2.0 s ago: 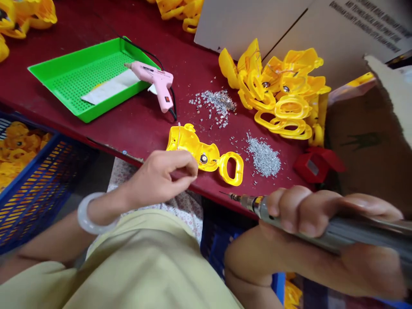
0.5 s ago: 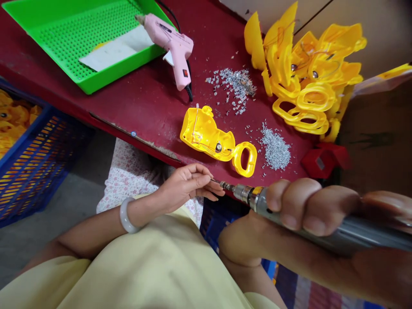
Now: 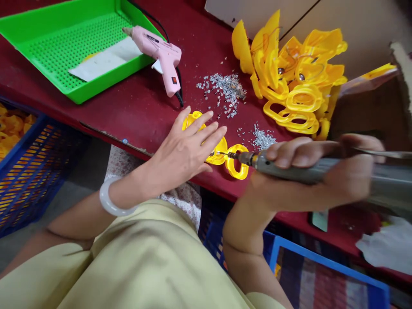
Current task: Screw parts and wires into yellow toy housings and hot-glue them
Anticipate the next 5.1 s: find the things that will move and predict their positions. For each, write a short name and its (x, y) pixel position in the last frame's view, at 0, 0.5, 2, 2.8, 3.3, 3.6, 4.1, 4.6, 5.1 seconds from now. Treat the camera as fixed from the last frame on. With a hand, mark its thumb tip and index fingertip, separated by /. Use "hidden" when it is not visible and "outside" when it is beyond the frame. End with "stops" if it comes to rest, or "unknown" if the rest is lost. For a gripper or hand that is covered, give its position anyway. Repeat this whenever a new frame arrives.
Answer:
yellow toy housing with wires: (215, 149) (214, 149) (210, 152) (199, 157) (197, 156) stops
gray electric screwdriver: (325, 174) (312, 170) (351, 219) (352, 237) (352, 251) stops
left hand: (212, 164)/(228, 137) (202, 159)/(219, 133) (195, 160)/(200, 161) (193, 128)/(189, 123) (183, 127)/(179, 128) (183, 126)/(181, 127) (189, 127)/(189, 127) (195, 120)/(196, 125) (196, 120)/(196, 124)
right hand: (358, 160)/(354, 147) (314, 149)/(310, 140) (392, 219)/outside unknown

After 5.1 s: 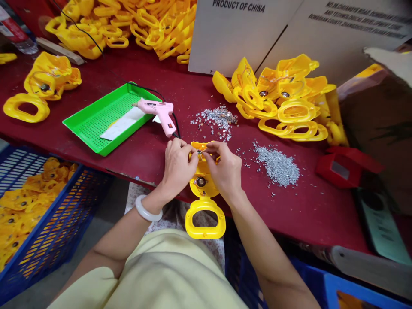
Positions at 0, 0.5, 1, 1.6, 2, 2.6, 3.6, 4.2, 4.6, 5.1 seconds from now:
left hand: (193, 152)/(194, 155) (193, 151)/(195, 154) (196, 152)/(197, 158) (197, 153)/(197, 158) (195, 152)/(195, 156) (201, 151)/(201, 151) (200, 152)/(204, 150) (197, 153)/(201, 152) (199, 151)/(200, 154) (198, 152)/(199, 154)
right hand: (206, 154)/(206, 147) (211, 154)/(209, 150) (208, 151)/(206, 151) (210, 154)/(204, 154) (209, 153)/(208, 147) (208, 153)/(207, 147) (214, 146)/(209, 147) (209, 147)/(204, 145) (207, 148)/(206, 145) (210, 155)/(212, 158)

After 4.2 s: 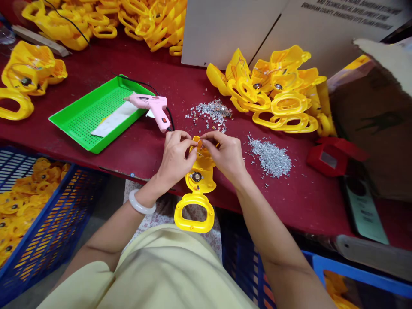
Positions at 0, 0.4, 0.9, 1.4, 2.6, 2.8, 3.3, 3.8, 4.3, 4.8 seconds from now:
left hand: (193, 148)/(197, 147) (194, 146)/(195, 149) (193, 146)/(194, 149) (194, 145)/(194, 148) (202, 146)/(204, 149) (202, 144)/(208, 144) (195, 144)/(198, 143) (205, 156)/(219, 144) (213, 154)/(214, 153) (212, 156)/(211, 155)
right hand: (204, 141)/(199, 140) (202, 142)/(201, 140) (205, 149)/(207, 152) (205, 148)/(206, 153) (224, 153)/(218, 152) (222, 156)/(217, 155) (214, 154)/(209, 155) (214, 152)/(212, 156) (225, 156)/(223, 158) unknown

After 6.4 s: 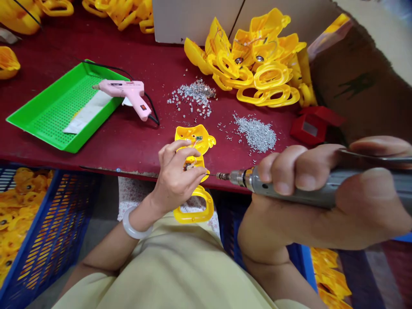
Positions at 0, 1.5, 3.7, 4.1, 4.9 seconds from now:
yellow toy housing with wires: (193, 172) (194, 171) (196, 174) (194, 178) (209, 167)
gray electric screwdriver: (325, 186) (313, 142) (295, 80) (347, 168) (370, 228)
left hand: (202, 171)/(205, 173) (196, 142)/(197, 141) (195, 144)/(193, 148) (195, 148)/(190, 147) (169, 153)/(171, 155)
right hand: (363, 171)/(381, 154) (327, 114)/(334, 102) (217, 106)/(215, 101) (335, 146)/(356, 136) (273, 179)/(279, 162)

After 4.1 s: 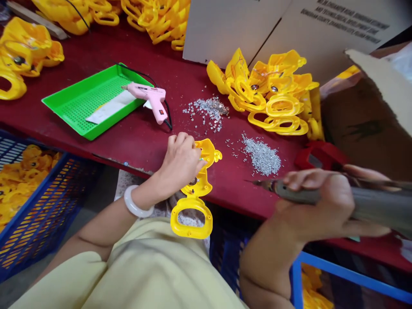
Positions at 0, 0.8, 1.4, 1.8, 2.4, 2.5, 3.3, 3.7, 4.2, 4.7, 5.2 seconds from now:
yellow toy housing with wires: (196, 185) (213, 177) (213, 174) (213, 177) (212, 177) (211, 176) (212, 178) (220, 141) (159, 167) (148, 162) (109, 161)
gray electric screwdriver: (344, 199) (363, 265) (363, 265) (363, 265) (363, 265) (363, 265) (363, 265) (363, 265) (363, 265) (363, 265) hidden
left hand: (202, 156)/(198, 155) (177, 157)/(178, 158) (178, 166)/(180, 157) (207, 177)/(202, 171) (189, 166)/(190, 168) (185, 166)/(188, 165) (181, 169)/(197, 157) (180, 177)/(174, 153) (168, 194)/(166, 179) (183, 171)/(183, 175) (143, 153)/(147, 156)
right hand: (336, 178)/(356, 172) (273, 200)/(282, 185) (226, 191)/(226, 181) (226, 186)/(224, 176) (226, 184)/(226, 175) (227, 184)/(226, 175) (233, 189)/(219, 182) (222, 193)/(225, 177) (203, 161)/(191, 156) (185, 137)/(183, 138) (141, 101)/(148, 111)

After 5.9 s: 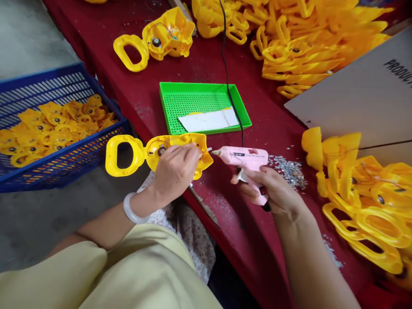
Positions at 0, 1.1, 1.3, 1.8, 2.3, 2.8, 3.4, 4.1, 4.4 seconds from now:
pink hot glue gun: (248, 164) (249, 164) (250, 166) (254, 178) (253, 167) (257, 183) (255, 168) (270, 179) (263, 159)
right hand: (244, 171)/(237, 181) (236, 171)/(229, 181) (235, 173)/(229, 183) (240, 186)/(239, 199) (235, 176)/(233, 187) (239, 190)/(239, 203) (235, 179)/(238, 191) (242, 189)/(241, 199) (241, 169)/(240, 168)

